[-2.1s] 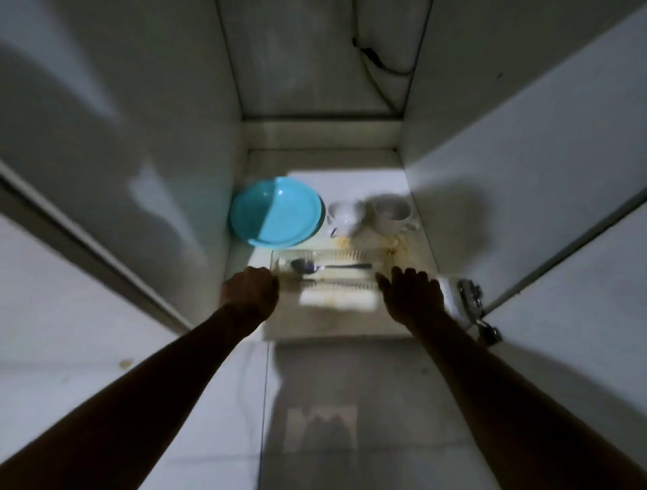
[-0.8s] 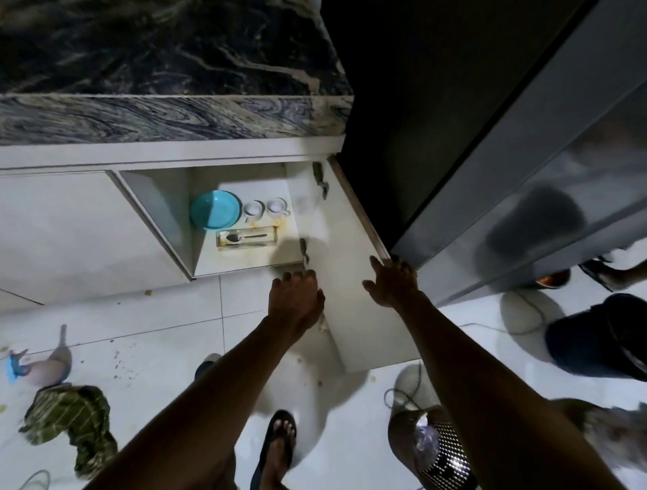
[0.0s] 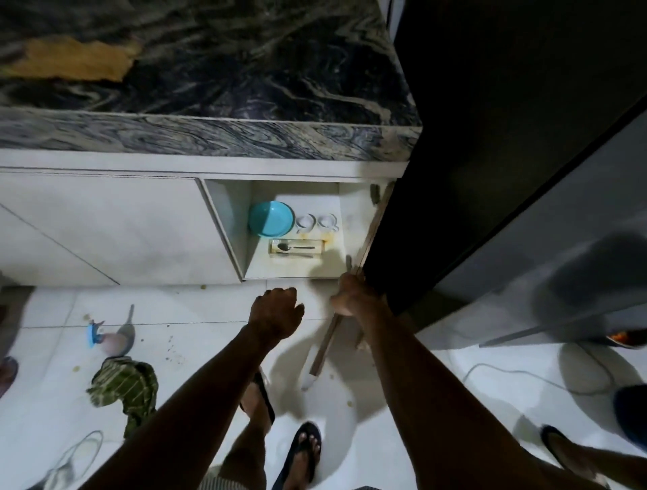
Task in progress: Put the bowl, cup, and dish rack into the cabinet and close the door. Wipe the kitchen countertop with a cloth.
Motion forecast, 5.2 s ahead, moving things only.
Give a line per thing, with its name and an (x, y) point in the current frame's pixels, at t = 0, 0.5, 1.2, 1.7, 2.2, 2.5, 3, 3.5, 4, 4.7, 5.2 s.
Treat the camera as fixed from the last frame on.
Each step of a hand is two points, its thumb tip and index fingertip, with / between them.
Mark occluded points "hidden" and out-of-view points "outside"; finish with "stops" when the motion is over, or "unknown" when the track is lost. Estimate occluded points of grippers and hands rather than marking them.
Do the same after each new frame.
pale wood-grain cabinet door: (347, 288) (257, 194) (248, 140) (252, 128) (160, 123) (160, 123) (160, 123) hidden hidden hidden hidden
orange cloth: (73, 60) (73, 60) (73, 60) (73, 60) (73, 60) (73, 60) (78, 59) (92, 54) outside (168, 4) (257, 7)
left hand: (300, 299)/(289, 299) (240, 252)/(239, 237) (220, 204)/(217, 197) (224, 196)/(222, 183) (189, 174)/(186, 166) (119, 105)/(115, 102) (62, 68)/(55, 51) (45, 41)/(39, 38) outside outside outside
right hand: (333, 293)/(340, 279) (273, 239)/(270, 222) (258, 209)/(260, 199) (259, 197)/(264, 188) (227, 165)/(230, 161) (145, 84)/(153, 82) (97, 60)/(102, 52) outside/(92, 10) outside outside outside

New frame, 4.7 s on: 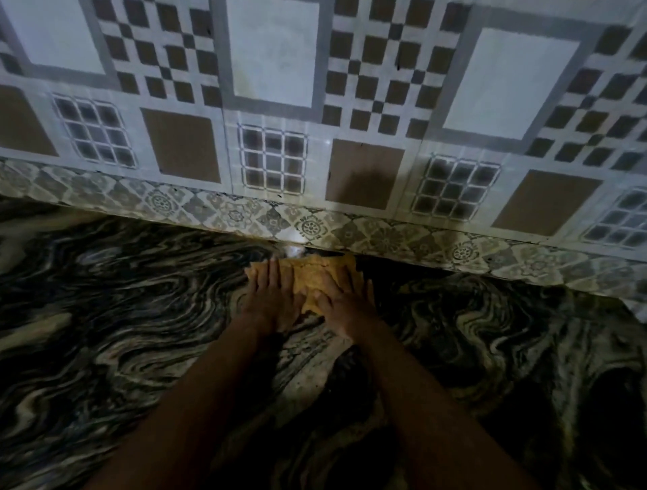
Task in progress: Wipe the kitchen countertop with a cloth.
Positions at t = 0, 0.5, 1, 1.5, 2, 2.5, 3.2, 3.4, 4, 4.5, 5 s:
orange cloth: (306, 281) (431, 291) (587, 334) (524, 345) (320, 300) (311, 335) (589, 386) outside (372, 348) (261, 400) (530, 450)
left hand: (302, 288)/(286, 262) (447, 302)/(423, 273) (632, 362)/(580, 320) (519, 359)/(507, 324) (310, 317)/(298, 290) (330, 375)/(290, 347) outside/(588, 394) outside (363, 368)/(352, 332) (275, 463)/(231, 427) outside/(538, 479)
right hand: (316, 291)/(324, 268) (459, 307)/(463, 281) (625, 355)/(628, 334) (546, 361)/(562, 344) (325, 313)/(343, 289) (338, 360)/(334, 325) (633, 416)/(624, 378) outside (385, 368)/(408, 338) (300, 440)/(296, 384) outside/(572, 436)

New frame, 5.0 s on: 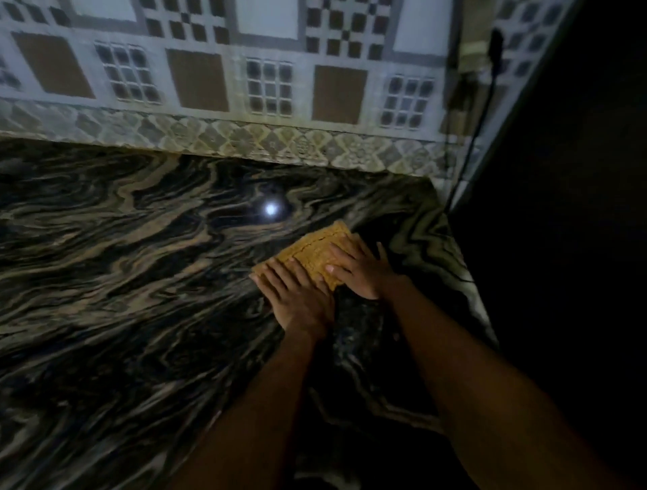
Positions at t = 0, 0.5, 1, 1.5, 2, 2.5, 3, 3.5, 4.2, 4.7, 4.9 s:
orange cloth: (310, 258) (421, 290) (336, 277) (172, 255) (146, 302) (390, 301) (341, 332) (77, 343) (399, 388) (405, 469) (258, 471)
left hand: (318, 275)/(288, 256) (408, 308)/(402, 269) (315, 289)/(322, 260) (145, 268)/(146, 242) (150, 325)/(115, 307) (391, 323)/(367, 291) (318, 348)/(322, 310) (48, 372)/(37, 336) (398, 419)/(360, 371) outside/(361, 427) outside/(211, 424)
right hand: (327, 267)/(329, 241) (429, 303)/(452, 286) (340, 286)/(371, 273) (171, 266)/(202, 244) (168, 309)/(176, 274) (410, 317)/(419, 288) (349, 347)/(384, 327) (85, 364)/(120, 320) (424, 410)/(428, 364) outside/(440, 441) outside/(299, 433)

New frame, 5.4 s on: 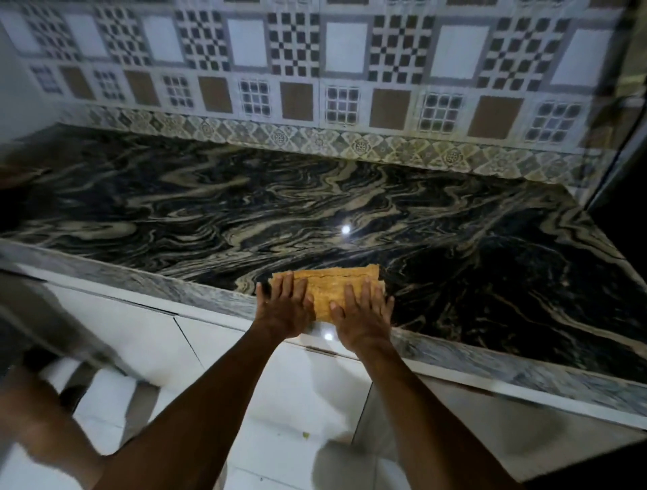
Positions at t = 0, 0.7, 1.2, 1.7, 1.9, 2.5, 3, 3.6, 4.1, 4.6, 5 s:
orange cloth: (326, 291) (364, 221) (412, 235) (452, 318) (496, 327) (543, 254) (568, 257) (621, 339) (618, 346) (593, 337) (537, 240)
left hand: (308, 295)/(302, 275) (358, 220)/(349, 209) (403, 238)/(393, 223) (447, 324)/(426, 295) (493, 334)/(469, 300) (542, 256)/(522, 238) (567, 263)/(544, 242) (629, 393)/(593, 317) (585, 370)/(588, 327) (565, 333)/(561, 327) (492, 201)/(487, 200)
right hand: (334, 303)/(349, 280) (375, 226)/(384, 213) (422, 242)/(433, 230) (472, 332)/(483, 304) (520, 341)/(531, 314) (558, 263)/(571, 248) (585, 269)/(591, 252) (633, 368)/outside (642, 403)/outside (642, 334)/(631, 326) (575, 203)/(599, 206)

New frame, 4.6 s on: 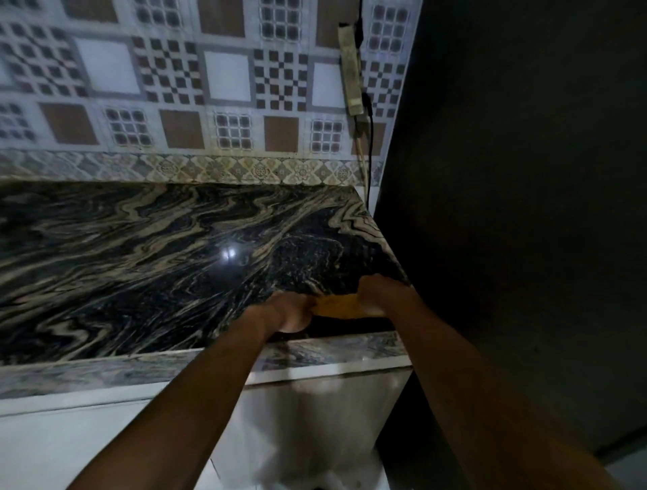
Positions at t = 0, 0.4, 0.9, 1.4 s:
orange cloth: (337, 305) (275, 235) (238, 78) (249, 10)
left hand: (312, 309)/(318, 304) (229, 207)/(233, 206) (191, 51)/(202, 48) outside
right hand: (363, 293)/(363, 289) (298, 199)/(303, 199) (270, 45)/(255, 47) outside

